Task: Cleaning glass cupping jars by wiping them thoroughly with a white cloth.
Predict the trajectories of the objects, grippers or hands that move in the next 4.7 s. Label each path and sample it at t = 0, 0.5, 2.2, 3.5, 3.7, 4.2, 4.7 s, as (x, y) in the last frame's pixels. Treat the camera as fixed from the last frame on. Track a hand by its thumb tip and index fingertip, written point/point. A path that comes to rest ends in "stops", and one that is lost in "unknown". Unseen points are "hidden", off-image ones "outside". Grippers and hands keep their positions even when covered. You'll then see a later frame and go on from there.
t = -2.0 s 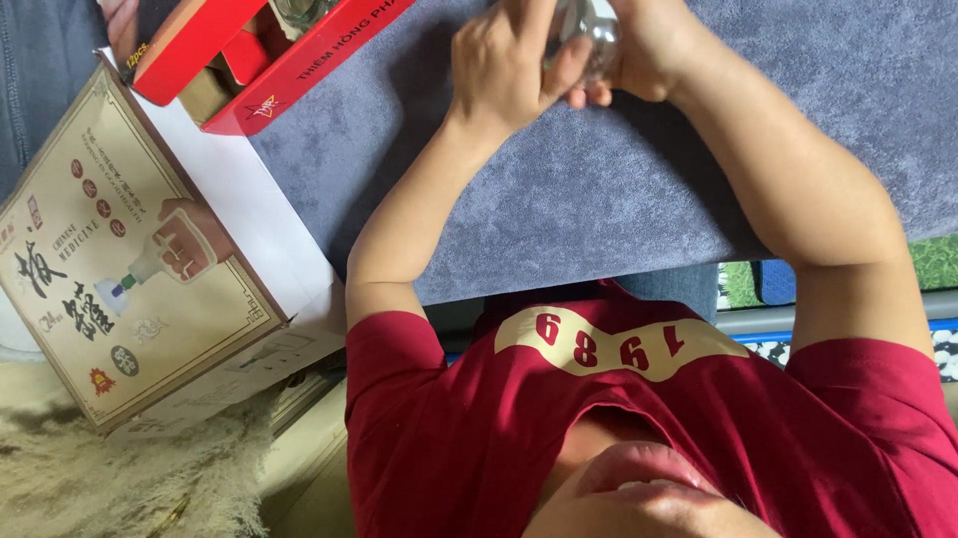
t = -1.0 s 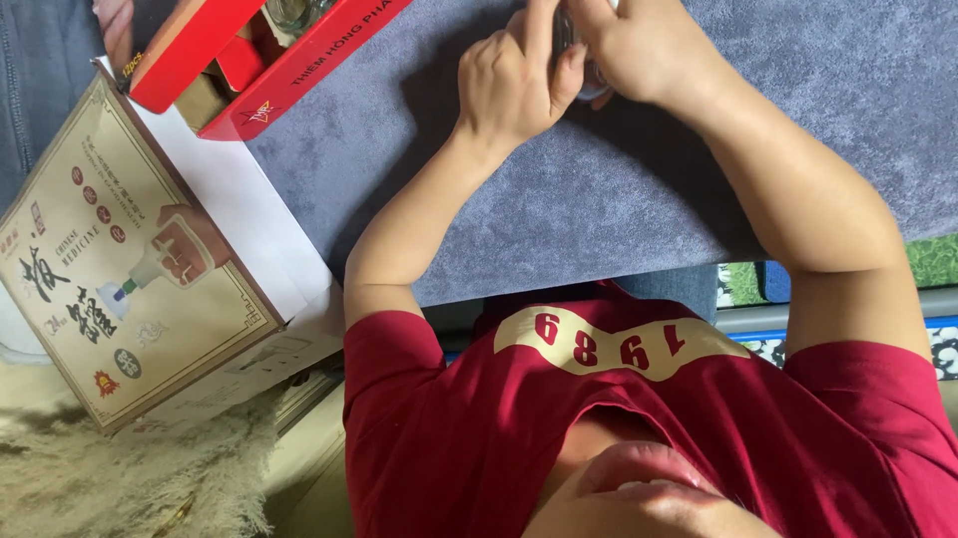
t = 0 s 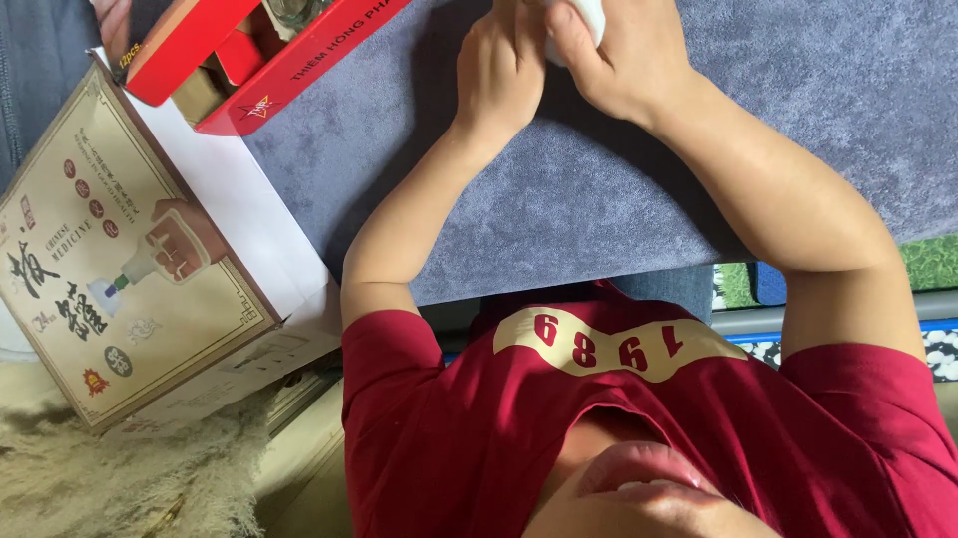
clear glass cupping jar: (548, 18) (547, 31) (557, 37) (541, 18) (543, 29) (538, 23) (535, 27)
white cloth: hidden hidden (581, 52) (579, 21) (566, 34) stops
left hand: outside (524, 9)/outside (565, 50)/outside outside/(540, 38) outside/(541, 6) outside/(533, 18) outside/(532, 19)

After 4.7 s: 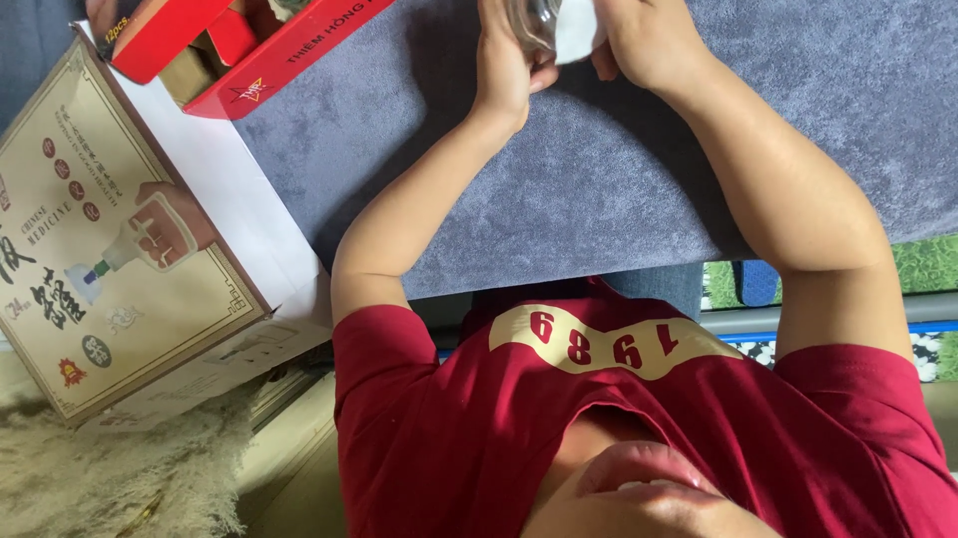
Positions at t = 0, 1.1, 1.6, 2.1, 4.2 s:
clear glass cupping jar: (542, 24) (573, 34) (583, 29) (564, 32) (579, 30)
white cloth: (575, 30) (590, 39) (588, 42) (586, 44) (601, 27)
left hand: outside/(539, 16) (580, 35)/outside (566, 5)/(564, 41) (580, 48)/outside (603, 50)/outside
right hand: outside/(606, 74) outside/(568, 23) unknown

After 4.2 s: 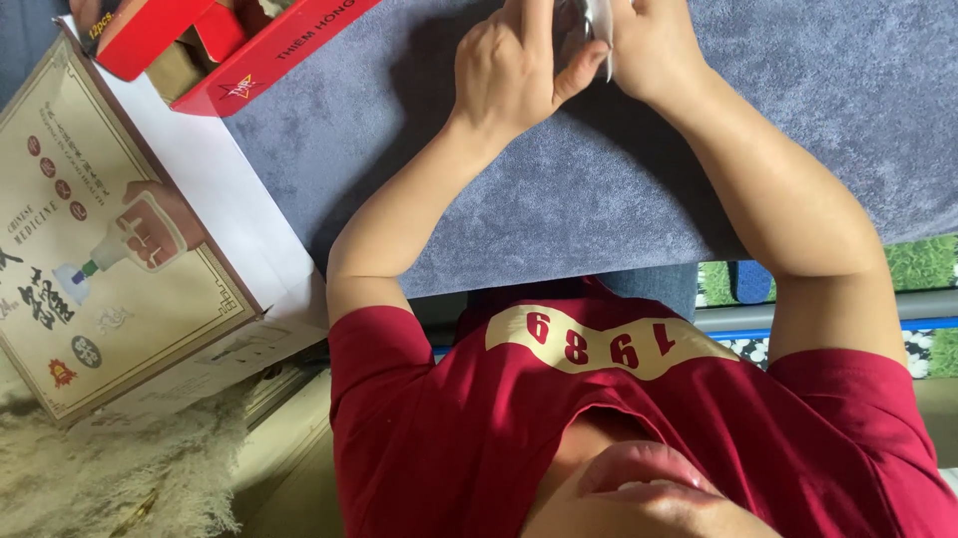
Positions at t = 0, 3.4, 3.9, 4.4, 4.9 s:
clear glass cupping jar: (576, 27) (554, 13) (551, 23) (543, 19) (562, 48)
white cloth: (599, 24) hidden (585, 15) (568, 31) (589, 39)
left hand: (601, 48)/outside outside (547, 0)/outside (549, 10)/outside (584, 77)/(552, 17)

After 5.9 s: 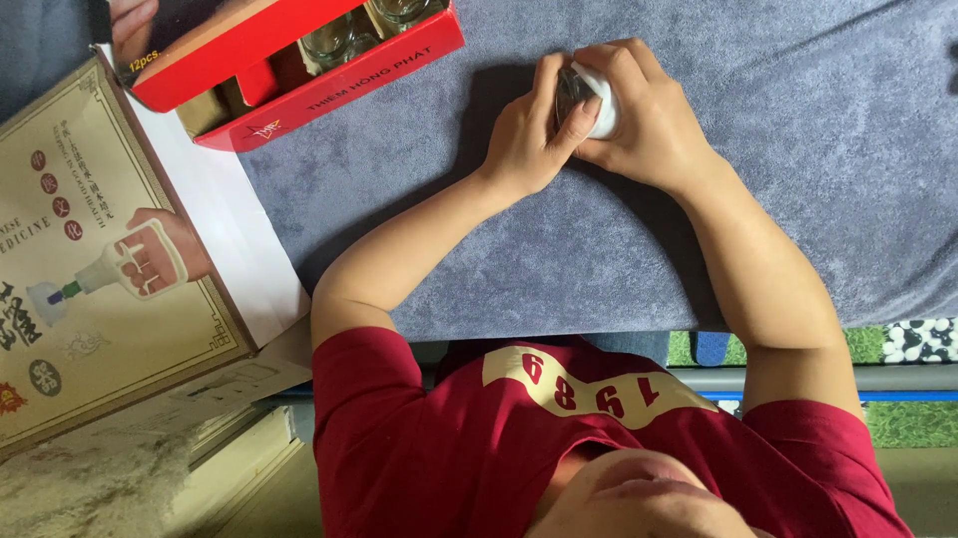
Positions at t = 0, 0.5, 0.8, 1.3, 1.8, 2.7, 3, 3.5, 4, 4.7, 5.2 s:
clear glass cupping jar: (578, 100) (579, 101) (579, 101) (579, 102) (567, 100) (566, 92) (589, 113) (612, 132) (590, 112) stops
white cloth: (600, 103) (602, 104) (602, 104) (601, 104) (600, 110) (585, 98) (619, 98) (630, 105) (609, 96) stops
left hand: (592, 104)/(576, 72) (591, 105)/(578, 70) (588, 106)/(576, 67) (588, 108)/(575, 66) (562, 86)/(552, 59) (548, 81)/(558, 65) (597, 138)/(574, 76) (607, 156)/(600, 83) (587, 103)/(580, 77) stops
right hand: (568, 135)/(580, 54) (563, 135)/(579, 57) (564, 139)/(578, 57) (563, 140)/(576, 59) (563, 157)/(570, 50) (572, 119)/(578, 37) (608, 80)/(592, 78) (608, 69)/(578, 135) (602, 70)/(601, 82) stops

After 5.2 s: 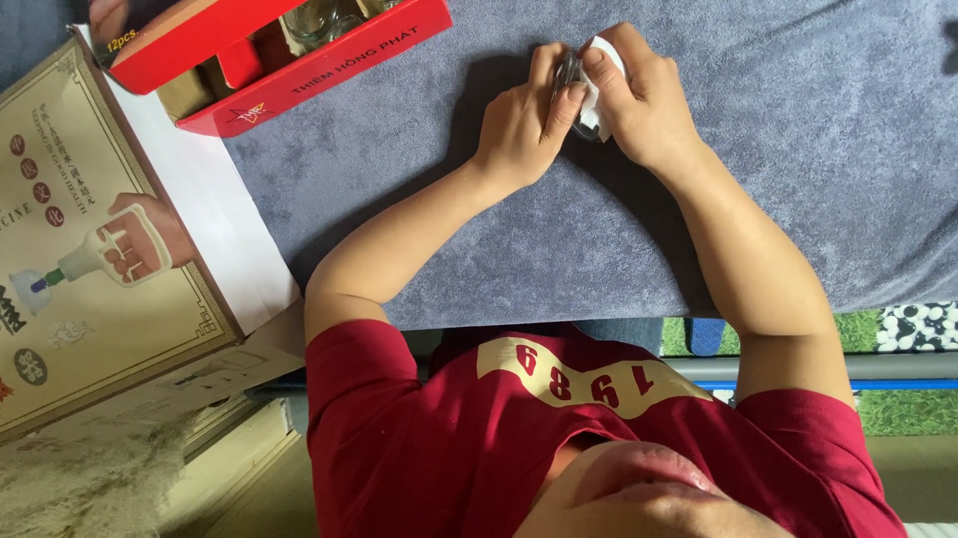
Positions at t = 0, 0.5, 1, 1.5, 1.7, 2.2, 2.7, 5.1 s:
clear glass cupping jar: (579, 97) (578, 96) (578, 95) (579, 96) (577, 96) (575, 96) (577, 117) hidden
white cloth: (597, 82) (596, 83) (598, 83) (596, 84) (597, 84) (593, 86) (601, 108) (598, 65)
left hand: (577, 86)/(571, 62) (577, 87)/(569, 62) (578, 87)/(570, 64) (577, 87)/(570, 64) (577, 88)/(570, 64) (575, 86)/(569, 67) (590, 138)/(568, 70) unknown
right hand: (587, 52)/(590, 69) (587, 52)/(591, 69) (587, 53)/(593, 70) (587, 53)/(590, 70) (586, 53)/(591, 71) (585, 55)/(589, 67) (597, 64)/(574, 93) (580, 55)/(575, 78)

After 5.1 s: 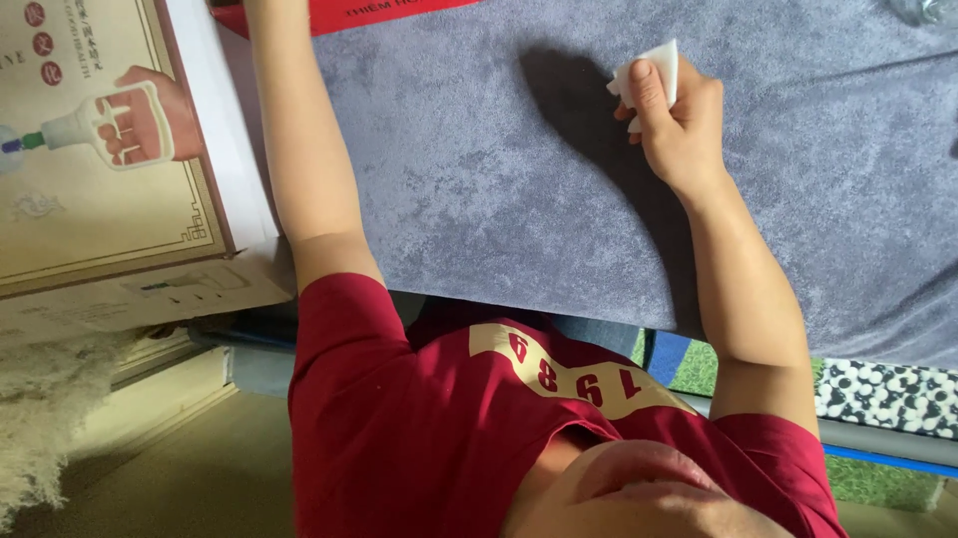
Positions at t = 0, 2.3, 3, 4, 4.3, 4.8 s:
white cloth: (650, 78) hidden (655, 47) (649, 55) (630, 51) (650, 54)
clear glass cupping jar: hidden (698, 41) (629, 78) (644, 63) (630, 60) (628, 52)

